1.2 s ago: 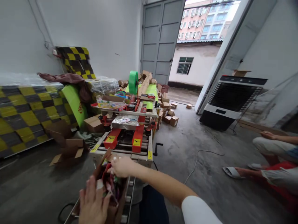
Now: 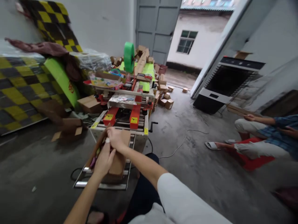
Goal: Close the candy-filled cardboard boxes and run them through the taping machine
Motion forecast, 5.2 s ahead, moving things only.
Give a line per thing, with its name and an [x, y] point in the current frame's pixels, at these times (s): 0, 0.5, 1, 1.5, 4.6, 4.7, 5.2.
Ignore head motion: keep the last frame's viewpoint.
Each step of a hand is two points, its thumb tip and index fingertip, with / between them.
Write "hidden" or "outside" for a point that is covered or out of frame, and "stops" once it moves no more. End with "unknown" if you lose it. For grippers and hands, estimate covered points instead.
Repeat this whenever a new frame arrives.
candy-filled cardboard box: [111, 154] [111, 152] [114, 152] [116, 150] hidden hidden hidden
left hand: [115, 149]/[111, 138] [114, 152]/[118, 144] unknown
right hand: [110, 130]/[109, 131] [115, 139]/[119, 130] [121, 135]/[124, 125] [98, 185]/[110, 151] [117, 127]/[116, 129] [118, 129]/[117, 129] [116, 143]/[118, 143]

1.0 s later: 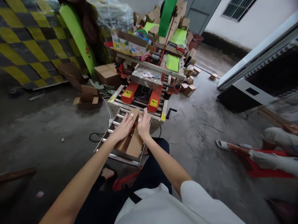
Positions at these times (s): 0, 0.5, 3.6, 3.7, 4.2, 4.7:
right hand: [141, 117]/[145, 107] [116, 159]/[129, 130] [137, 108]/[136, 109] [138, 109]/[137, 110] [135, 124]/[136, 124] [126, 115]/[127, 115]

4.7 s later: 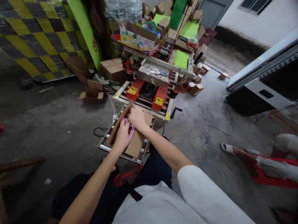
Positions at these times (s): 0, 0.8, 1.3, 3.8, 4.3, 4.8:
candy-filled cardboard box: hidden hidden hidden [112, 137] [122, 129] [123, 131]
left hand: [132, 128]/[132, 120] [138, 120]/[137, 114] [138, 121]/[138, 117] unknown
right hand: [130, 112]/[130, 113] [142, 106]/[140, 103] [124, 146]/[137, 123] [122, 117]/[125, 114] [129, 114]/[137, 101] [130, 127]/[130, 116]

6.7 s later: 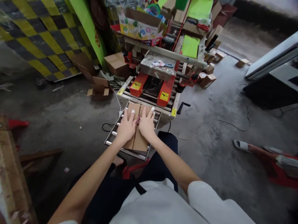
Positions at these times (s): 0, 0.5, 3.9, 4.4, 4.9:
candy-filled cardboard box: hidden hidden outside [133, 126] [138, 120]
right hand: [141, 118]/[145, 108] [141, 119]/[144, 110] [29, 205]/[38, 164] [146, 101]/[147, 97] [149, 104]/[149, 102]

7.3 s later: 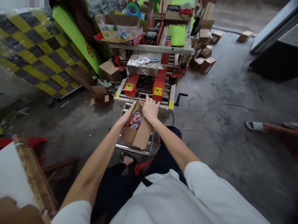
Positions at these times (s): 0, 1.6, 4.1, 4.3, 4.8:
candy-filled cardboard box: hidden outside [128, 132] [128, 134] [125, 135]
left hand: [133, 101]/[137, 105] [123, 160]/[120, 154] [127, 137]/[108, 130] [137, 129]/[133, 118] [133, 130]/[125, 115]

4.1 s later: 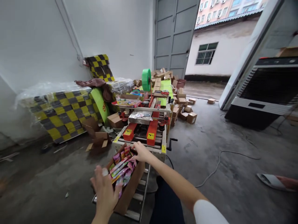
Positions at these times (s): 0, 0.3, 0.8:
candy-filled cardboard box: [121, 176] [120, 180] [117, 182]
left hand: [119, 180]/[105, 168] [130, 173]/[128, 161] [126, 174]/[121, 158]
right hand: [131, 161]/[131, 151] [132, 163]/[128, 160] [121, 154]/[124, 156]

